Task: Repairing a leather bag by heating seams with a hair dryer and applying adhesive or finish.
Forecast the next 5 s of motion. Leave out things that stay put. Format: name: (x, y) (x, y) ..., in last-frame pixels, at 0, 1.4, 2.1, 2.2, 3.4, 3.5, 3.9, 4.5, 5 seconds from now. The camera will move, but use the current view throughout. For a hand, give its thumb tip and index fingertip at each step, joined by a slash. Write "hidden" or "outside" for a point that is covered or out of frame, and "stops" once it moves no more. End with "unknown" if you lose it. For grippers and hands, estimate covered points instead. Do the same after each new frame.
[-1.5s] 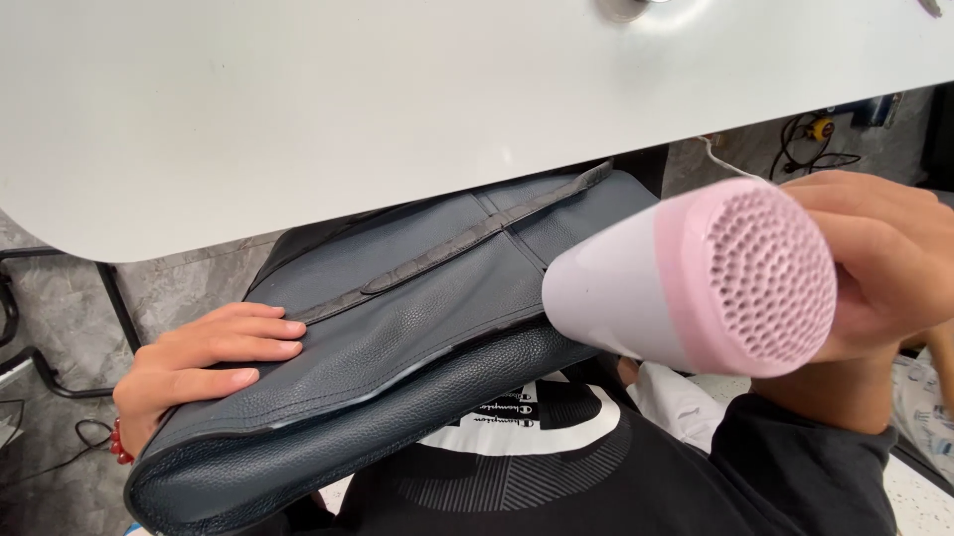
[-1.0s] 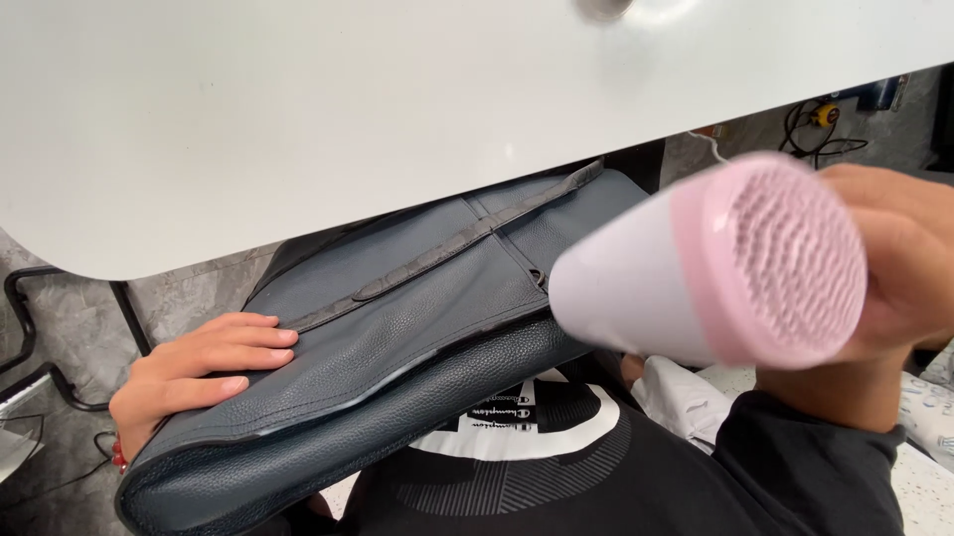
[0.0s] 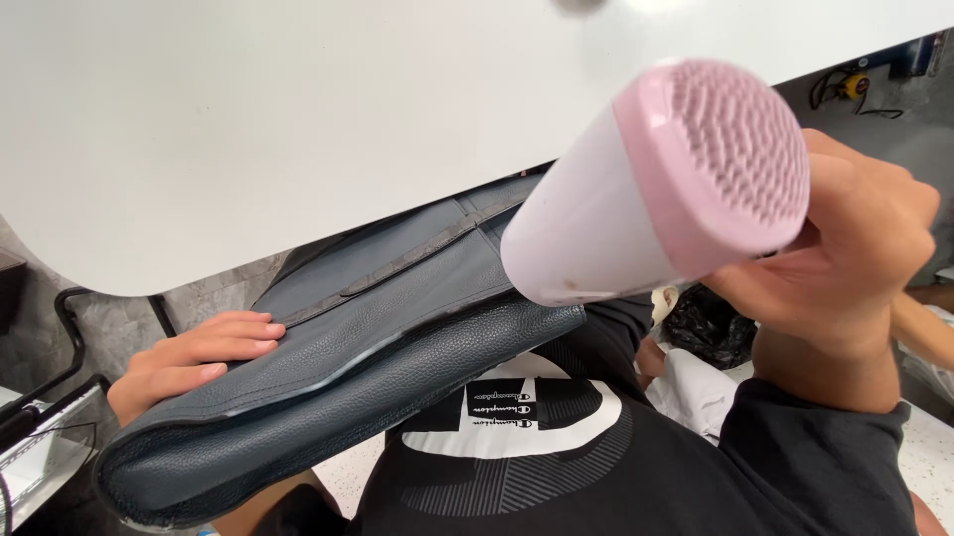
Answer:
pink and white hair dryer: (663, 186) (705, 188) (700, 48) (683, 21) (691, 82) stops
dark gray leather bag: (373, 342) (364, 333) (390, 319) (393, 322) (400, 314) (409, 322) (412, 335) (416, 332) (415, 318)
left hand: (215, 428)/(226, 360) (186, 406)/(204, 344) (204, 419)/(214, 355) (212, 418)/(216, 358) (168, 436)/(133, 351) (124, 424)/(105, 333) (27, 428)/(52, 335) (38, 405)/(94, 326) (47, 409)/(103, 326)
right hand: (670, 209)/(741, 129) (673, 217)/(742, 153) (753, 117)/(765, 50) (710, 82)/(730, 12) (586, 372)/(610, 303) (571, 397)/(577, 341) (555, 524)/(520, 474) (499, 463)/(465, 432) (524, 455)/(487, 418)

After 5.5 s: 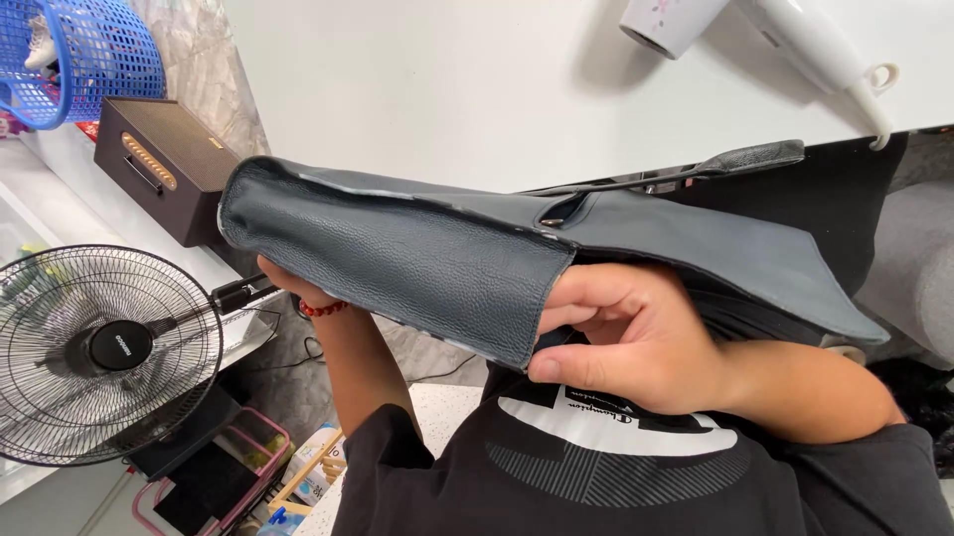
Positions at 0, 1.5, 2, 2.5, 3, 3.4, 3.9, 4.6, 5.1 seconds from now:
dark gray leather bag: (499, 253) (522, 266) (529, 255) (532, 253) (521, 251) (520, 248) (520, 250) (514, 262) (517, 259)
left hand: (259, 252)/(297, 204) (233, 373)/(201, 293) (531, 360)/(530, 335) (519, 356)/(522, 348) (523, 363)/(520, 349) (540, 372)/(535, 357) (529, 376)/(544, 359) (528, 389)/(550, 372) (530, 388)/(551, 369)
right hand: (552, 372)/(533, 330) (604, 324)/(537, 316) (572, 339)/(557, 329) (600, 296)/(621, 265) (592, 305)/(603, 276) (597, 326)/(610, 297) (596, 343)/(604, 320) (606, 341)/(613, 318) (599, 356)/(603, 341)

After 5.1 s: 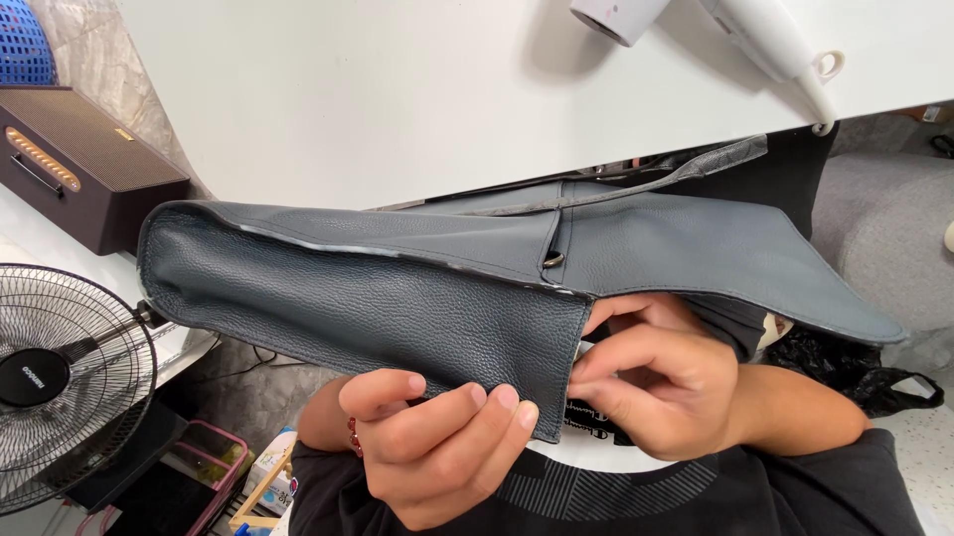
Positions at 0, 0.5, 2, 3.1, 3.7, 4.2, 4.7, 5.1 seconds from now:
dark gray leather bag: (492, 286) (494, 285) (498, 289) (451, 288) (435, 299) (472, 276) (471, 284) (487, 256)
left hand: (513, 433)/(535, 413) (517, 434)/(542, 413) (512, 442)/(540, 420) (372, 450)/(380, 451) (367, 472)/(370, 464) (437, 424)/(418, 398) (484, 425)/(496, 417) (486, 418)/(506, 373)
right hand: (583, 382)/(587, 368) (610, 366)/(641, 329) (600, 381)/(647, 330) (614, 342)/(661, 307) (529, 387)/(506, 365) (525, 379)/(517, 366) (550, 328)/(563, 309) (548, 356)/(548, 360)

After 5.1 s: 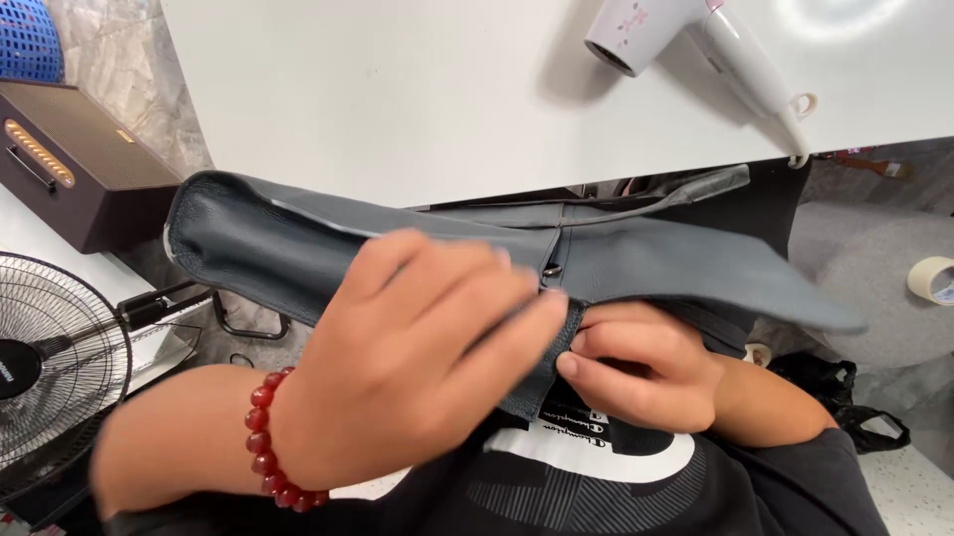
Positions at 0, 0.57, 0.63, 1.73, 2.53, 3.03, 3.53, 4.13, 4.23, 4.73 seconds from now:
dark gray leather bag: (514, 241) (500, 219) (499, 220) (498, 229) (495, 238) (494, 238) (495, 227) (489, 230) stops
left hand: (527, 375)/(553, 329) (526, 324)/(515, 318) (527, 326)/(517, 316) (544, 325)/(542, 299) (546, 328)/(555, 283) (549, 312)/(552, 278) (539, 291)/(545, 258) (536, 292)/(543, 265) (536, 290)/(541, 260) (546, 305)/(549, 270)
right hand: (565, 343)/(570, 342) (559, 365)/(604, 360) (556, 366)/(606, 359) (556, 356)/(625, 356) (575, 373)/(670, 325) (576, 352)/(670, 323) (583, 357)/(641, 313) (583, 341)/(608, 323) (586, 335)/(608, 313) (567, 345)/(576, 321)

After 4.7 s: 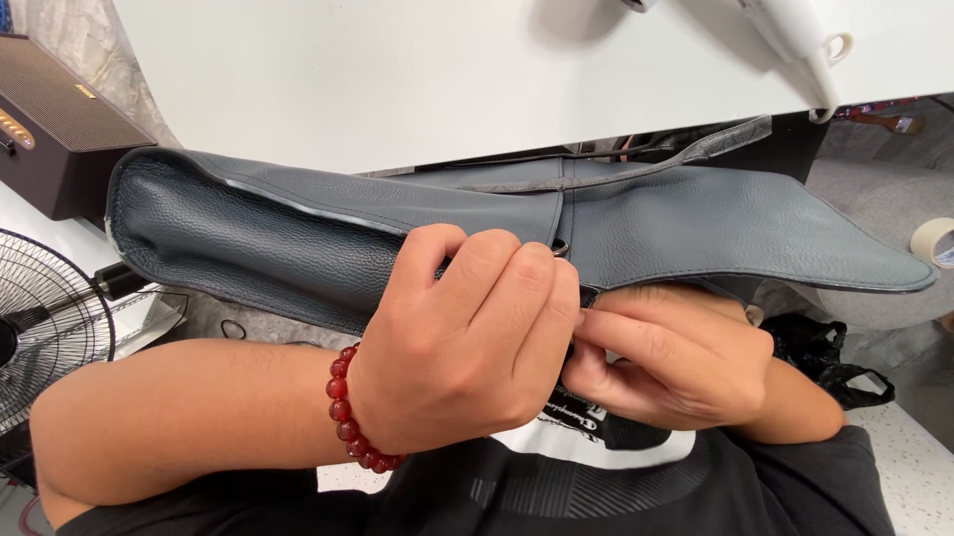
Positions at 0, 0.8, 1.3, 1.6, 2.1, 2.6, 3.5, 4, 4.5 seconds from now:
dark gray leather bag: (484, 216) (482, 257) (484, 252) (485, 252) (487, 251) (487, 248) (488, 253) stops
left hand: (550, 295)/(553, 257) (522, 398)/(555, 375) (547, 388)/(554, 376) (542, 383)/(552, 378) (542, 391)/(556, 376) (543, 384)/(559, 375) (544, 390)/(558, 377) (544, 392)/(559, 384) (545, 398)/(562, 388)
right hand: (571, 335)/(582, 310) (590, 342)/(590, 320) (581, 323)/(589, 305) (583, 318)/(593, 306) (582, 329)/(592, 302) (589, 323)/(598, 300) (588, 331)/(586, 308) (585, 324)/(586, 314) (589, 336)/(600, 316)

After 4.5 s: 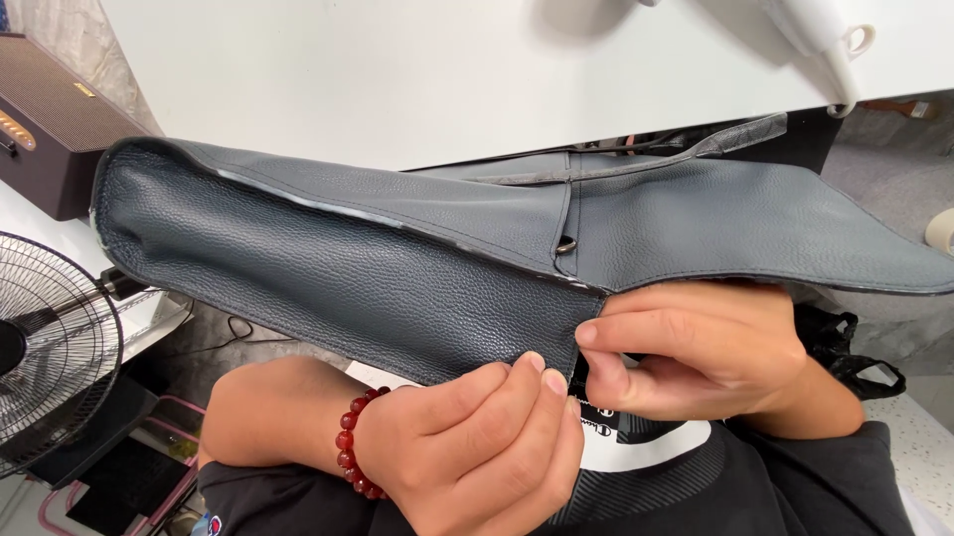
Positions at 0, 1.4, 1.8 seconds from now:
left hand: (543, 407)/(560, 397) (541, 420)/(552, 394) (538, 441)/(557, 405)
right hand: (587, 339)/(598, 319) (581, 337)/(617, 327) (574, 356)/(609, 341)

